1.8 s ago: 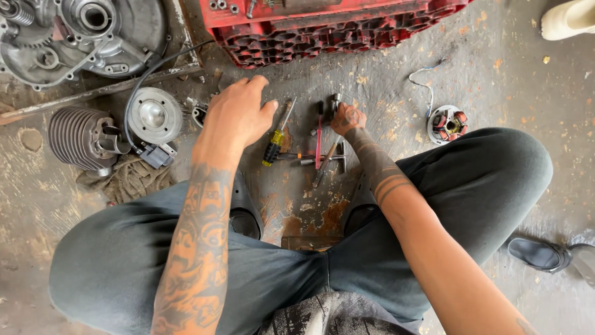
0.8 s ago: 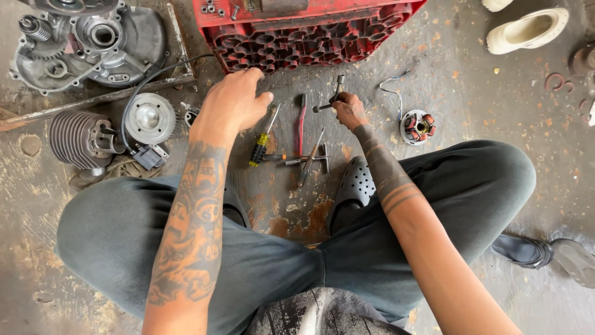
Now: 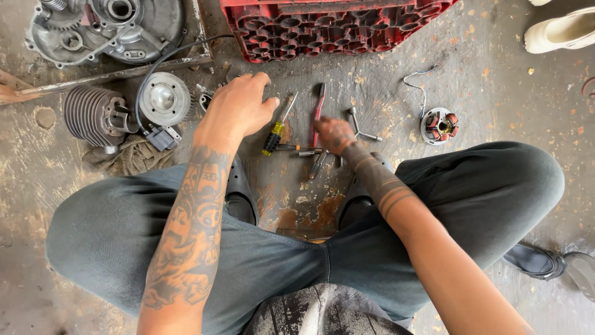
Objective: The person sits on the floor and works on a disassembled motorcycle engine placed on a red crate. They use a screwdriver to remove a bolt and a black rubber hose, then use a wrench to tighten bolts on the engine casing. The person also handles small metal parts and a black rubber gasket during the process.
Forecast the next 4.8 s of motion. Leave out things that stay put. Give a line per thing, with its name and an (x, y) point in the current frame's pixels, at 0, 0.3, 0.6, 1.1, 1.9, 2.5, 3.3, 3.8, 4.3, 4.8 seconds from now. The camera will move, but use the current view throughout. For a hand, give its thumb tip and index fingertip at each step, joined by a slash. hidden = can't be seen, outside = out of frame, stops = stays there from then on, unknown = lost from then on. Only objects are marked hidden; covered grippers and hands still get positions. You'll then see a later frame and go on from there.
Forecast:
T-handle socket wrench: (318, 153) hidden hidden hidden (320, 111) (284, 86) outside outside outside outside
left hand: (270, 102)/(266, 87) (270, 96)/(266, 79) (264, 90)/(261, 75) (262, 93)/(259, 76) (268, 90)/(262, 71) (270, 41)/(277, 37) outside outside outside outside
right hand: (324, 131)/(319, 131) (308, 155)/(304, 149) (307, 155)/(300, 146) (313, 154)/(301, 137) (307, 108)/(316, 95) (284, 50)/(266, 73) outside outside outside outside

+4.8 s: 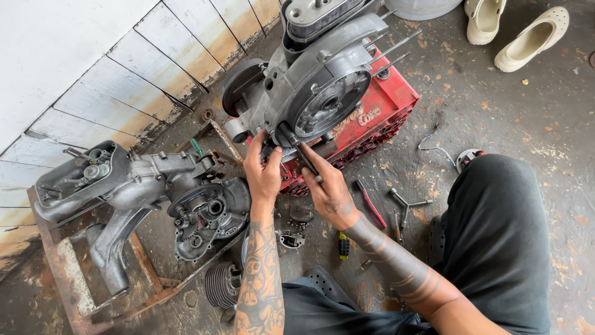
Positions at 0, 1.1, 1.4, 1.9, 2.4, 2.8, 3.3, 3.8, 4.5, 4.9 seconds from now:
T-handle socket wrench: (304, 159) (304, 157) (301, 157) (304, 152) (305, 151) (307, 152) (297, 174) (287, 168) (282, 164) (286, 180)
left hand: (280, 150)/(271, 131) (285, 141)/(274, 132) (284, 141)/(274, 132) (285, 140)/(275, 131) (284, 140)/(274, 130) (277, 145)/(269, 126) (264, 159)/(255, 128) (262, 158)/(249, 123) (258, 160)/(248, 123) (276, 158)/(277, 161)
right hand: (307, 173)/(302, 144) (304, 165)/(303, 145) (301, 169)/(298, 145) (308, 161)/(305, 142) (305, 162)/(302, 141) (308, 162)/(302, 142) (301, 186)/(297, 167) (293, 178)/(288, 160) (288, 190)/(278, 178) (297, 209)/(280, 167)

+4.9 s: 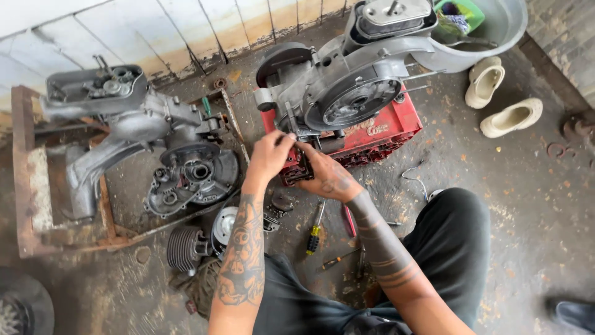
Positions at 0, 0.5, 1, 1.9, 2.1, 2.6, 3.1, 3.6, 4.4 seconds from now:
T-handle socket wrench: (299, 156) (305, 163) (304, 162) (308, 156) (311, 158) (311, 150) (301, 148) (301, 153) (308, 161)
left hand: (294, 135)/(291, 140) (300, 145)/(301, 153) (299, 145)/(303, 152) (303, 148)/(303, 154) (304, 145)/(304, 148) (300, 140)/(298, 143) (274, 120)/(273, 92) (274, 115)/(271, 94) (288, 117)/(279, 102)
right hand: (301, 185)/(297, 143) (313, 155)/(311, 150) (305, 160)/(306, 151) (306, 159)/(311, 148) (307, 152)/(311, 143) (320, 163)/(315, 155) (315, 161)/(309, 159) (308, 167)/(305, 158) (325, 149)/(301, 149)

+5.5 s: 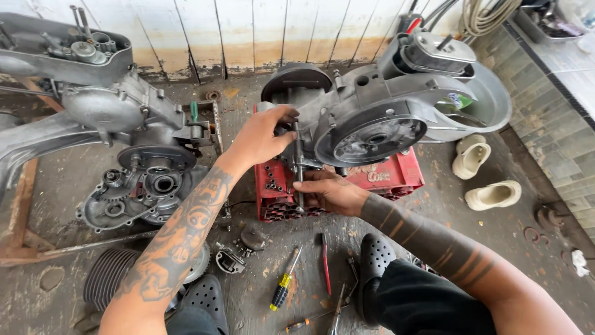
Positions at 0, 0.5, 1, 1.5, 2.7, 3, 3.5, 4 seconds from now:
T-handle socket wrench: (299, 175) (300, 181) stops
right hand: (296, 184)/(293, 185) (302, 182)/(300, 187) (305, 177)/(289, 182) (299, 180)/(299, 189) (306, 175)/(302, 184) (308, 176)/(296, 181) (306, 169)/(292, 183) (300, 174)/(298, 188)

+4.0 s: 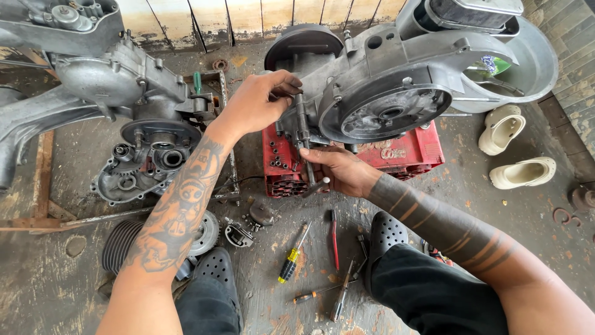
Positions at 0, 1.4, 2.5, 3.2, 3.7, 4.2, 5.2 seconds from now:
T-handle socket wrench: (308, 161) (311, 168) (333, 168) stops
left hand: (286, 101)/(298, 87) (285, 101)/(298, 90) (295, 115)/(308, 118) (296, 115)/(314, 114) stops
right hand: (308, 150)/(305, 164) (307, 159)/(295, 169) (336, 166)/(330, 173) (335, 166)/(331, 173) (334, 165)/(331, 174) stops

